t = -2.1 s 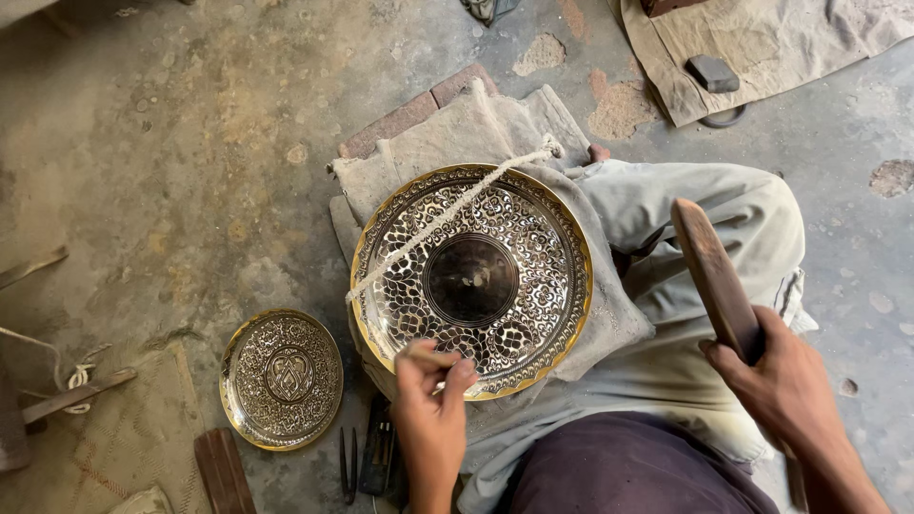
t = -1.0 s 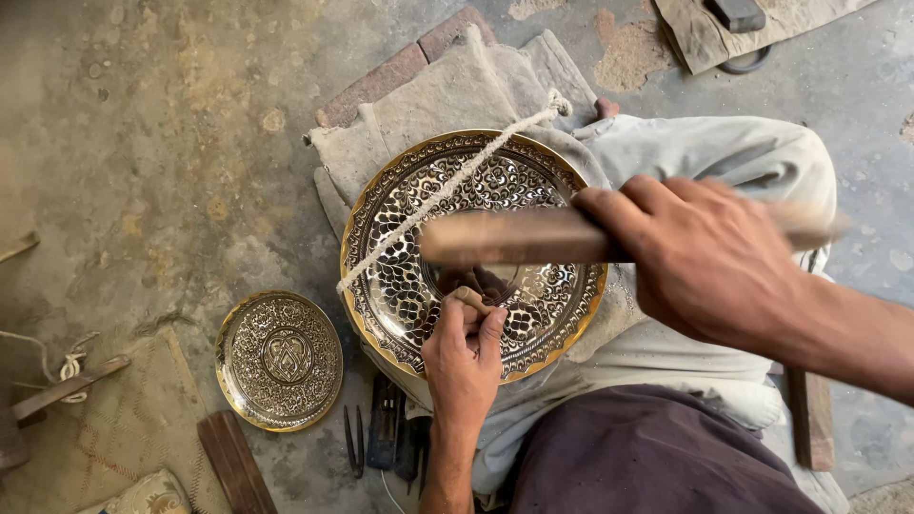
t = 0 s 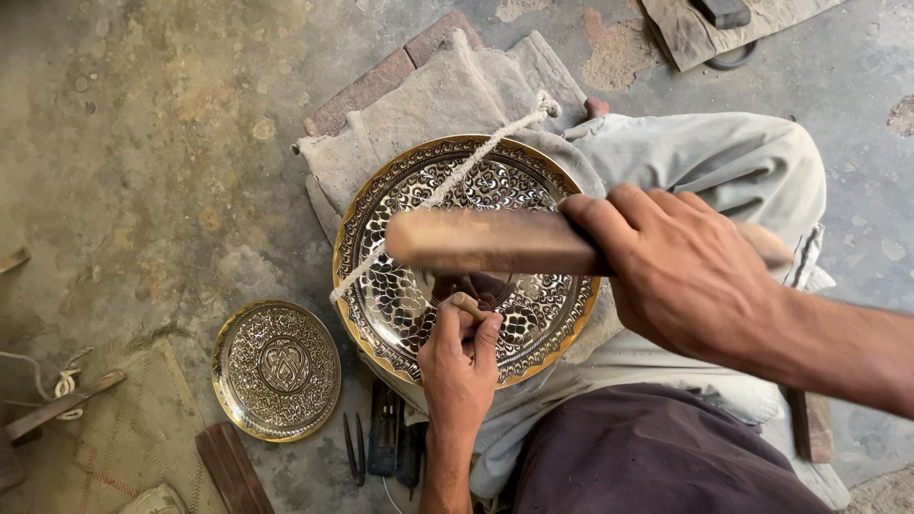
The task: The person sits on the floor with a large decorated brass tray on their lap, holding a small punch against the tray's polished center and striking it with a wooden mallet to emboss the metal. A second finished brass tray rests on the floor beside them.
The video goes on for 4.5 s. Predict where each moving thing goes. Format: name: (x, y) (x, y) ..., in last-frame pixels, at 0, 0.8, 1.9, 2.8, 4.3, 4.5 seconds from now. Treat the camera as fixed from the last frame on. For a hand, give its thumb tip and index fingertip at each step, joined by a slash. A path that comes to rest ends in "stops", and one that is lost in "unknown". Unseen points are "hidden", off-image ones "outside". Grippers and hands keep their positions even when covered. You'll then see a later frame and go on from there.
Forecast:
wooden mallet stick: (588, 243) (594, 249) (572, 226) (612, 231) (640, 244) (645, 246)
left hand: (498, 317)/(481, 314) (497, 317)/(482, 316) (494, 312)/(478, 304) (502, 310)/(483, 294) (504, 310)/(489, 303) (505, 310)/(489, 302)
right hand: (625, 248)/(576, 207) (631, 257)/(605, 220) (616, 248)/(580, 201) (620, 249)/(557, 185) (639, 258)/(588, 205) (638, 260)/(591, 207)

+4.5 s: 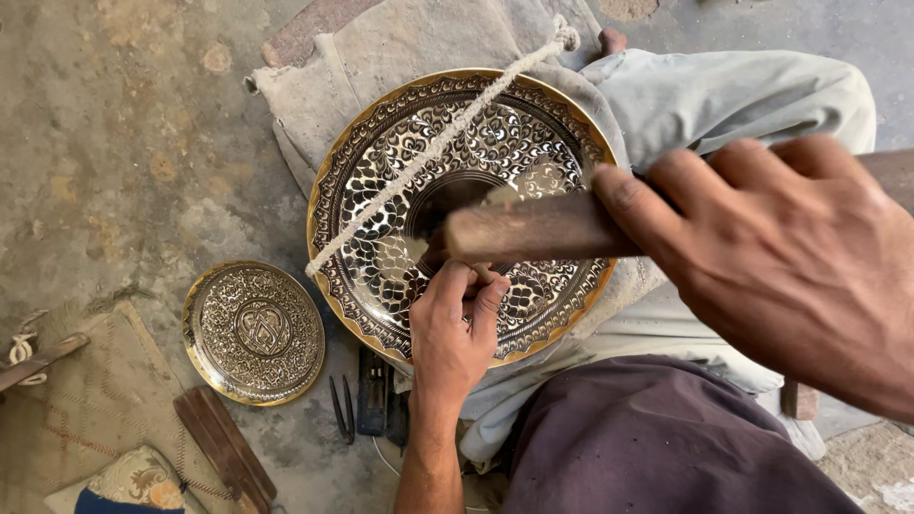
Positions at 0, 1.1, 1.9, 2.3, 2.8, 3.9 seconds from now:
wooden mallet stick: (678, 211) (678, 205) (739, 223) (701, 203) (660, 181) (674, 191)
small metal punch: (483, 271) (495, 259) (507, 247) (510, 249) stops
left hand: (506, 277)/(488, 268) (512, 268)/(493, 256) (520, 268)/(507, 233) (525, 269)/(514, 235) (527, 268)/(515, 237) (527, 270)/(522, 233)
right hand: (668, 227)/(618, 162) (711, 213)/(660, 153) (754, 260)/(746, 191) (705, 245)/(707, 170) (665, 213)/(665, 158) (681, 221)/(680, 154)

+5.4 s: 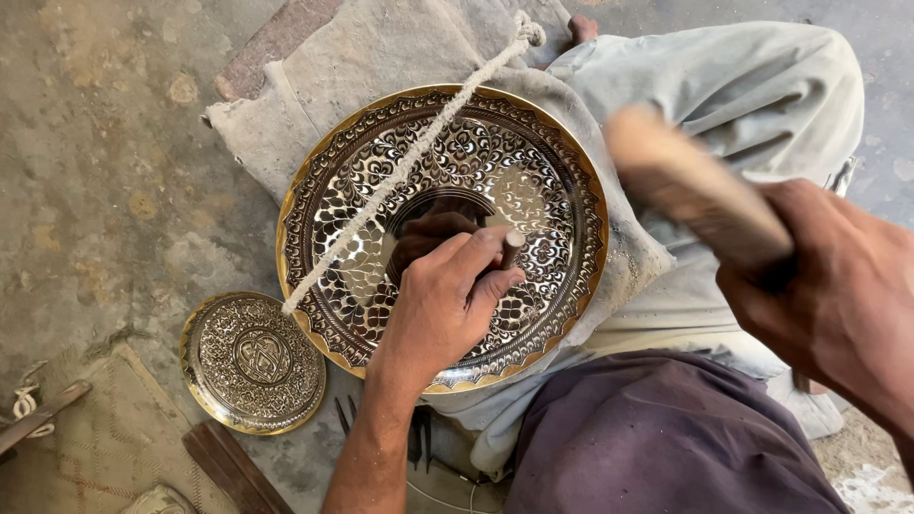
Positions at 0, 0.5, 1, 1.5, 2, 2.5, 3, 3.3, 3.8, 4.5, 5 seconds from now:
wooden mallet stick: (728, 214) (776, 206) (719, 277) (730, 274) (689, 306) (731, 297) (703, 313) (857, 281) (726, 272) (726, 98) (844, 216)
small metal punch: (511, 248) (542, 251) (535, 259) (545, 256) (548, 254) (553, 262) (556, 272) (564, 267) (527, 255) (345, 337) (380, 344)
left hand: (522, 274)/(519, 230) (537, 278)/(543, 238) (539, 282)/(543, 241) (534, 284)/(545, 244) (537, 287)/(550, 248) (536, 289)/(544, 254) (537, 290)/(552, 257) (526, 279)/(561, 253) (519, 280)/(524, 245) (373, 337)/(362, 338) (403, 341)/(396, 343)
right hand: (725, 262)/(758, 217) (713, 320)/(758, 217) (722, 312)/(722, 220) (703, 315)/(739, 221) (709, 357)/(724, 259) (728, 386)/(728, 278) (742, 369)/(748, 283) (763, 359)/(803, 312) (733, 336)/(751, 261) (545, 174)/(569, 125) (845, 172)/(866, 149)

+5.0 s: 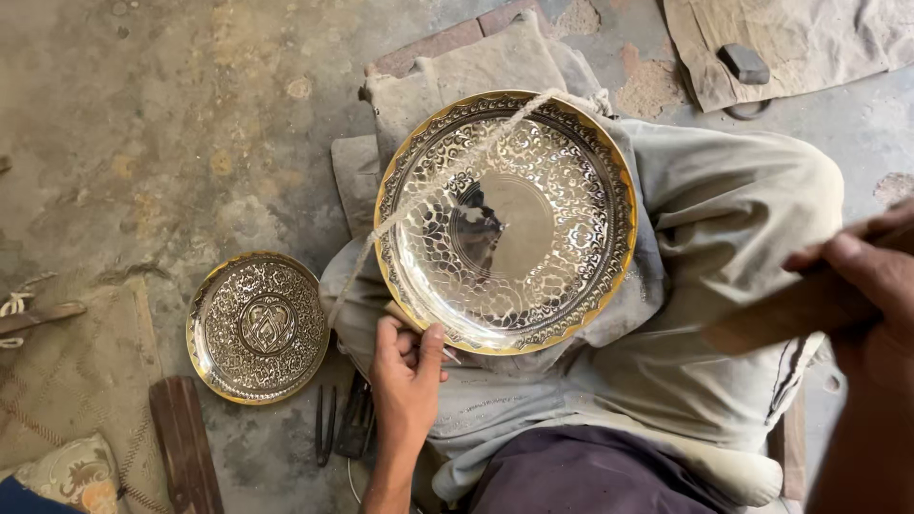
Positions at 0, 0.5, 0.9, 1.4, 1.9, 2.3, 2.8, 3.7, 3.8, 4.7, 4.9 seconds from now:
wooden mallet stick: (828, 297) (820, 267) (835, 247) (755, 139) (661, 135) (573, 210) (629, 173) (635, 176) (635, 170) (672, 160) (649, 205)
small metal punch: (413, 324) (389, 345) (459, 309) (499, 300) hidden hidden hidden hidden hidden hidden (485, 311)
left hand: (435, 325)/(425, 330) (417, 342)/(399, 329) (490, 311)/(468, 301) (525, 281)/(510, 287) (533, 304)/(525, 302) (532, 297)/(523, 292) (533, 301)/(529, 304) (534, 303)/(522, 285) (534, 302)/(521, 289) (532, 297)/(519, 276) (522, 301)/(500, 296)
right hand: (829, 260)/(845, 248) (778, 266)/(775, 267) (785, 251)/(781, 256) (747, 224)/(768, 172) (584, 194)/(520, 169) (602, 193)/(535, 165) (594, 198)/(548, 177) (602, 204)/(553, 183) (597, 199)/(553, 175) (603, 202)/(577, 178) (622, 219)/(573, 185)

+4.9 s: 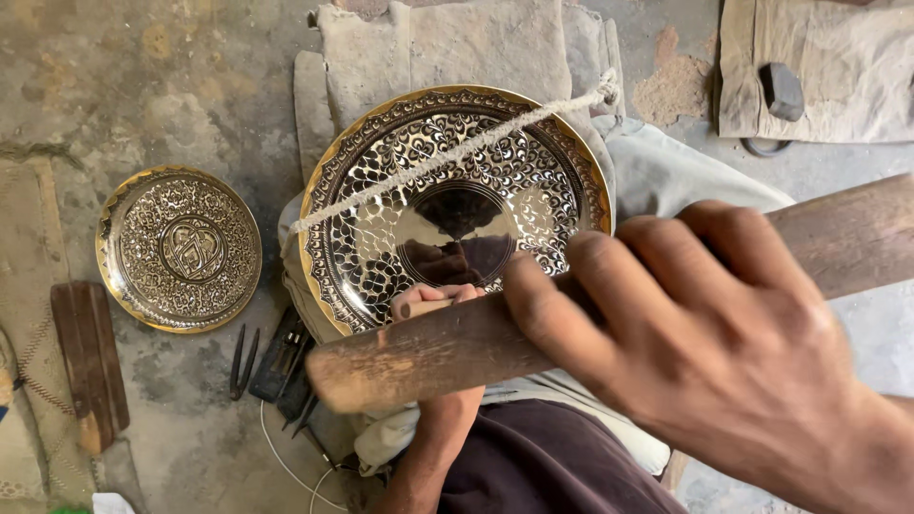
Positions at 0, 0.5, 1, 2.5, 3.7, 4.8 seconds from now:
wooden mallet stick: (621, 297) (614, 272) (596, 274) (602, 273) (645, 280) (659, 229)
small metal punch: (426, 307) hidden hidden hidden hidden (497, 285)
left hand: (467, 307)/(446, 293) (483, 316)/(476, 306) (485, 314)/(484, 327) (483, 310)/(484, 309) (479, 296)/(472, 291) (518, 288)/(499, 279)
right hand: (586, 296)/(543, 244) (607, 280)/(542, 202) (594, 275)/(532, 227) (618, 281)/(568, 230) (680, 269)/(633, 204) (671, 232)/(618, 172)

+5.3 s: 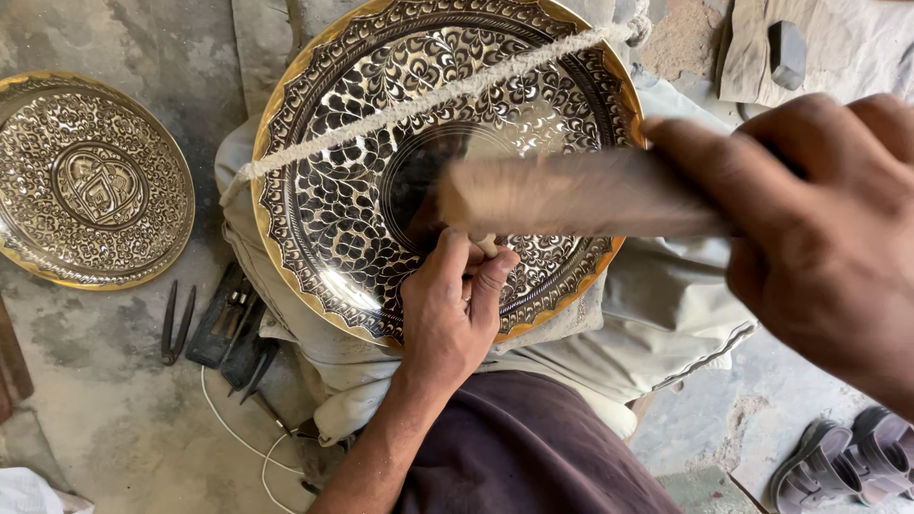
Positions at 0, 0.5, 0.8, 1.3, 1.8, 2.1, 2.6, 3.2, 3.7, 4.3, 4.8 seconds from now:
wooden mallet stick: (685, 193) (688, 159) (686, 205) (679, 216) (708, 162) (725, 228) (779, 154) (728, 162) (694, 228) (706, 204) (700, 239)
small metal punch: (487, 246) (485, 243) (488, 255) (489, 248) (514, 238) (533, 243) (515, 241) (514, 245) (516, 253) stops
left hand: (514, 254)/(494, 247) (514, 254)/(495, 241) (514, 257)/(494, 248) (517, 259)/(496, 259) (533, 257)/(517, 242) (544, 254)/(531, 224) (535, 264)/(521, 231) (534, 266)/(515, 243) (534, 268)/(522, 237) (534, 274)/(524, 239) (531, 277)/(524, 242)
right hand: (733, 211)/(680, 114) (709, 211)/(691, 131) (710, 209)/(680, 142) (738, 242)/(677, 167) (739, 233)/(718, 143) (779, 243)/(738, 175) (742, 242)/(762, 153) (732, 233)/(718, 151) (734, 247)/(702, 168) (753, 256)/(727, 177) (755, 269)/(718, 200)

